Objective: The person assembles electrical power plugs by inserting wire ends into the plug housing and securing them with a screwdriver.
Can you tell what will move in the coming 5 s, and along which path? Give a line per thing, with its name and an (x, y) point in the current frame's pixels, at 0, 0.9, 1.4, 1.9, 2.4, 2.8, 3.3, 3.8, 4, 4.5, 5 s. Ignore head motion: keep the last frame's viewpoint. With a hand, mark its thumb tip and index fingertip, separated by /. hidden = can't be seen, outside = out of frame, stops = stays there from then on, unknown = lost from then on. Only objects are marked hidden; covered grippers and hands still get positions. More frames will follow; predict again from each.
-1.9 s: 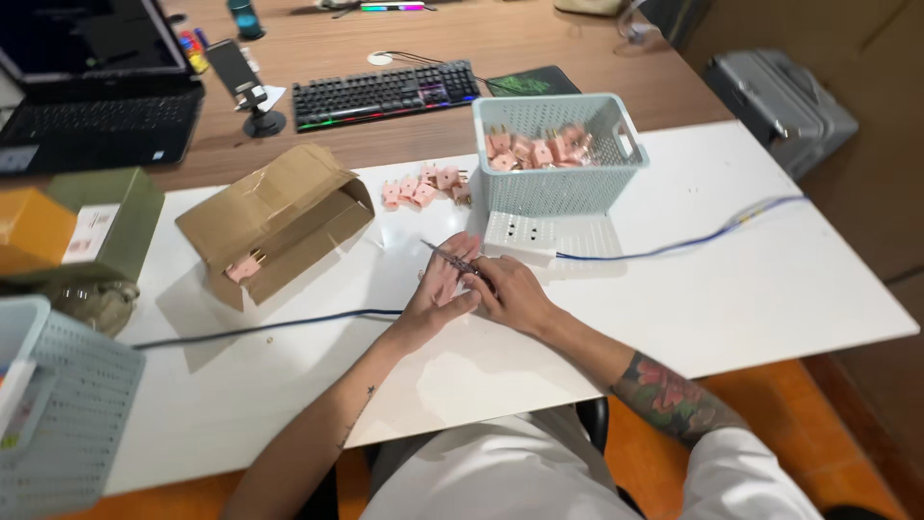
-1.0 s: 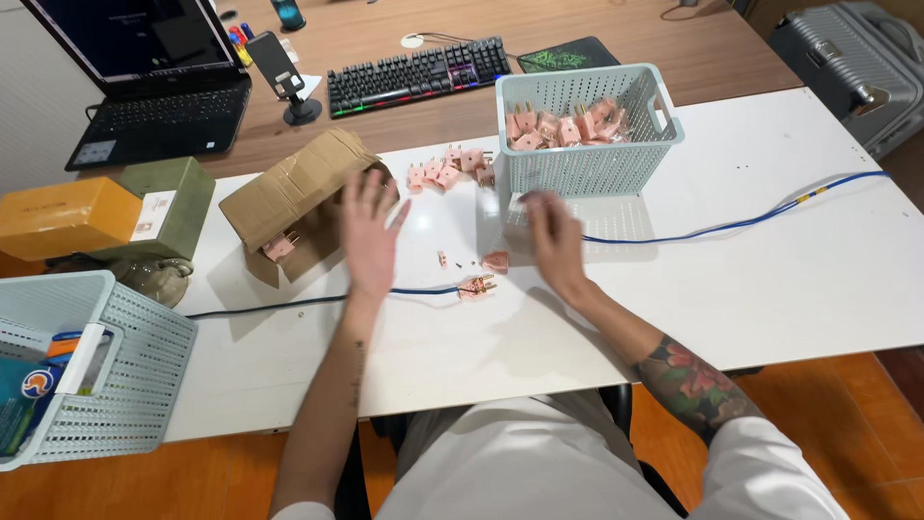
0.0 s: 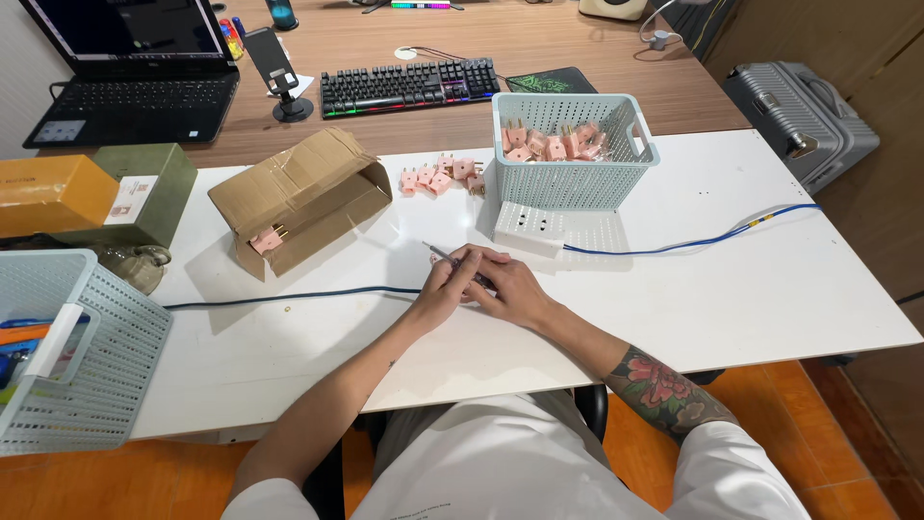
slim tester screwdriver: (456, 264) (448, 261) (480, 279) (459, 262) (455, 262) (451, 257) (465, 260) (470, 261) (461, 262) stops
left hand: (482, 252)/(508, 261) (484, 256)/(500, 261) (454, 278)/(486, 219) (481, 292)/(492, 238) (443, 284)/(478, 217) (453, 285)/(480, 233) (473, 298)/(485, 239) (478, 299)/(502, 251) (473, 284)/(496, 244) (495, 288)/(489, 244) (473, 257)/(498, 253)
right hand: (459, 281)/(477, 285) (456, 284)/(466, 289) (476, 289)/(472, 287) (470, 281)/(473, 276) (464, 279)/(468, 278) (459, 270)/(460, 264) (469, 273)/(472, 272) (471, 277)/(470, 273) (465, 277)/(466, 271) (464, 278)/(467, 261) (462, 278)/(472, 278)

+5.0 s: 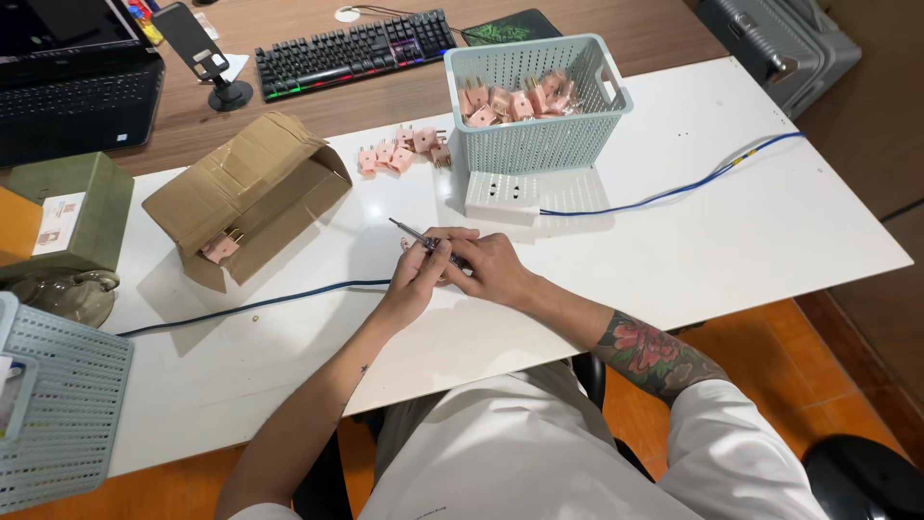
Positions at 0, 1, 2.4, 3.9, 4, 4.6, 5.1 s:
slim tester screwdriver: (432, 246) (450, 210) (459, 213) stops
left hand: (443, 242)/(470, 233) (479, 237)/(472, 194) (437, 281)/(422, 273) (426, 278)/(425, 256) (423, 276)/(424, 261) (377, 224)/(379, 223) (406, 255)/(397, 241)
right hand: (438, 263)/(449, 261) (455, 232)/(452, 224) (444, 265)/(446, 255) (450, 284)/(447, 257) (450, 283)/(449, 256) stops

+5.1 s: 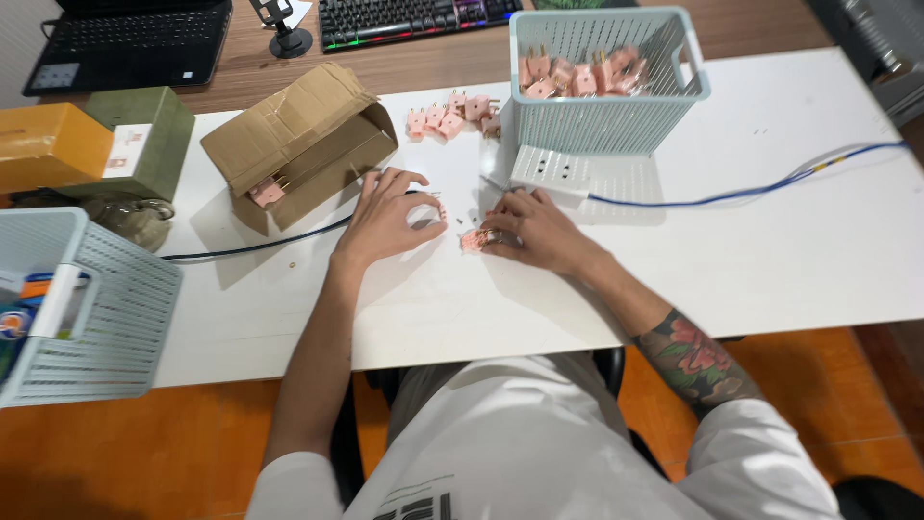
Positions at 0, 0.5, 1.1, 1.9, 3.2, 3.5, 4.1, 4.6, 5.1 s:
slim tester screwdriver: (501, 188) (501, 188) (501, 188) (523, 202) (498, 212) (497, 211) (488, 216) (484, 218) (482, 224)
small pink cable clamp: (443, 215) (446, 213) (479, 236) hidden hidden hidden hidden hidden hidden
left hand: (444, 226)/(437, 211) (446, 223)/(443, 204) (478, 247)/(476, 231) (481, 250)/(479, 226) (482, 249)/(473, 238) (483, 250)/(473, 237) (484, 249)/(471, 240) (484, 250)/(471, 241) (480, 257)/(470, 238)
right hand: (484, 253)/(484, 227) (483, 254)/(484, 229) (490, 252)/(496, 224) (524, 219)/(536, 201) (495, 216)/(497, 195) (494, 218)/(497, 199) (490, 211)/(483, 179) (479, 220)/(470, 190) (480, 222)/(470, 194)

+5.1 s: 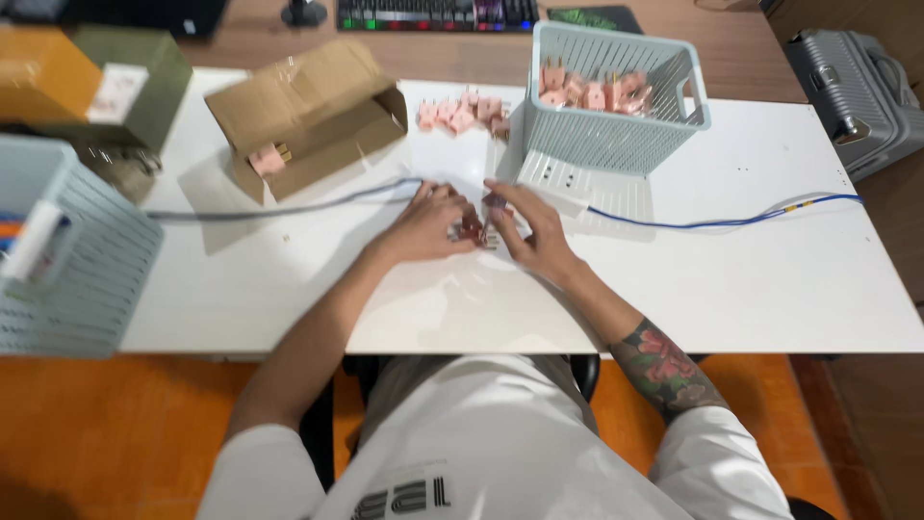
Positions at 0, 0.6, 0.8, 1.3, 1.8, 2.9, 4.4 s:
left hand: (477, 249)/(469, 230) (477, 247)/(467, 230) (436, 212)/(446, 191) (424, 168)/(420, 138) (481, 248)/(467, 231) (476, 240)/(466, 226) (474, 241)/(466, 228)

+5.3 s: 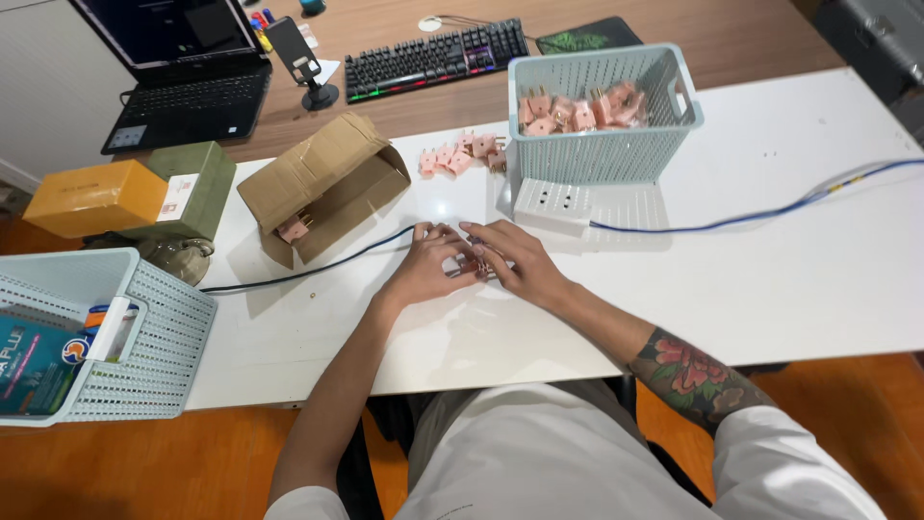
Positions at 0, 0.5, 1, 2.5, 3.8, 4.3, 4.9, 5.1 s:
slim tester screwdriver: (474, 248) (481, 243) (456, 248) (451, 256) (451, 249) (425, 247) (449, 253) (448, 253)
left hand: (484, 277)/(470, 264) (482, 277)/(472, 266) (337, 216)/(339, 157) (493, 287)/(473, 269) (479, 276)/(470, 266) stops

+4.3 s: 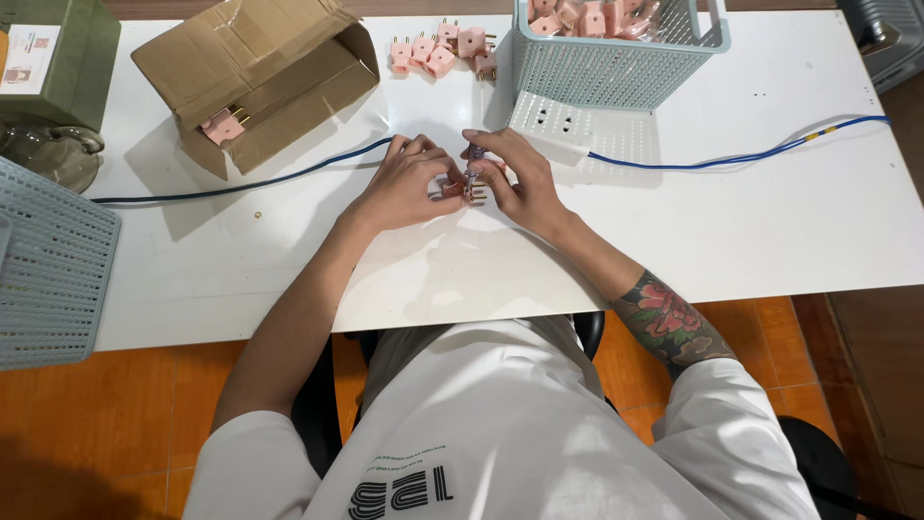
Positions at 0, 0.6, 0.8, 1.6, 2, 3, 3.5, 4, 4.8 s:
slim tester screwdriver: (472, 165) (500, 178) (496, 179) (545, 138) (510, 141) stops
pink plug body with metal prongs: (461, 191) (461, 192) (460, 192) (459, 198) (458, 201) (458, 201) (458, 201) (457, 200) (423, 136)
pink plug cover: hidden hidden hidden (489, 176) (489, 176) (475, 165) (458, 195) (457, 196) (421, 135)
left hand: (469, 202)/(455, 190) (467, 201)/(449, 193) (464, 202)/(450, 193) (464, 210)/(466, 174) (444, 189)/(439, 168) (467, 172)/(462, 180) (442, 217)/(437, 180) (461, 216)/(456, 179) (414, 143)/(415, 120)
right hand: (472, 164)/(466, 135) (469, 162)/(464, 140) (468, 163)/(464, 141) (520, 141)/(530, 131) (523, 172)/(530, 166) (472, 184)/(471, 156) (460, 212)/(454, 184) (463, 213)/(468, 185) (466, 175)/(469, 170)

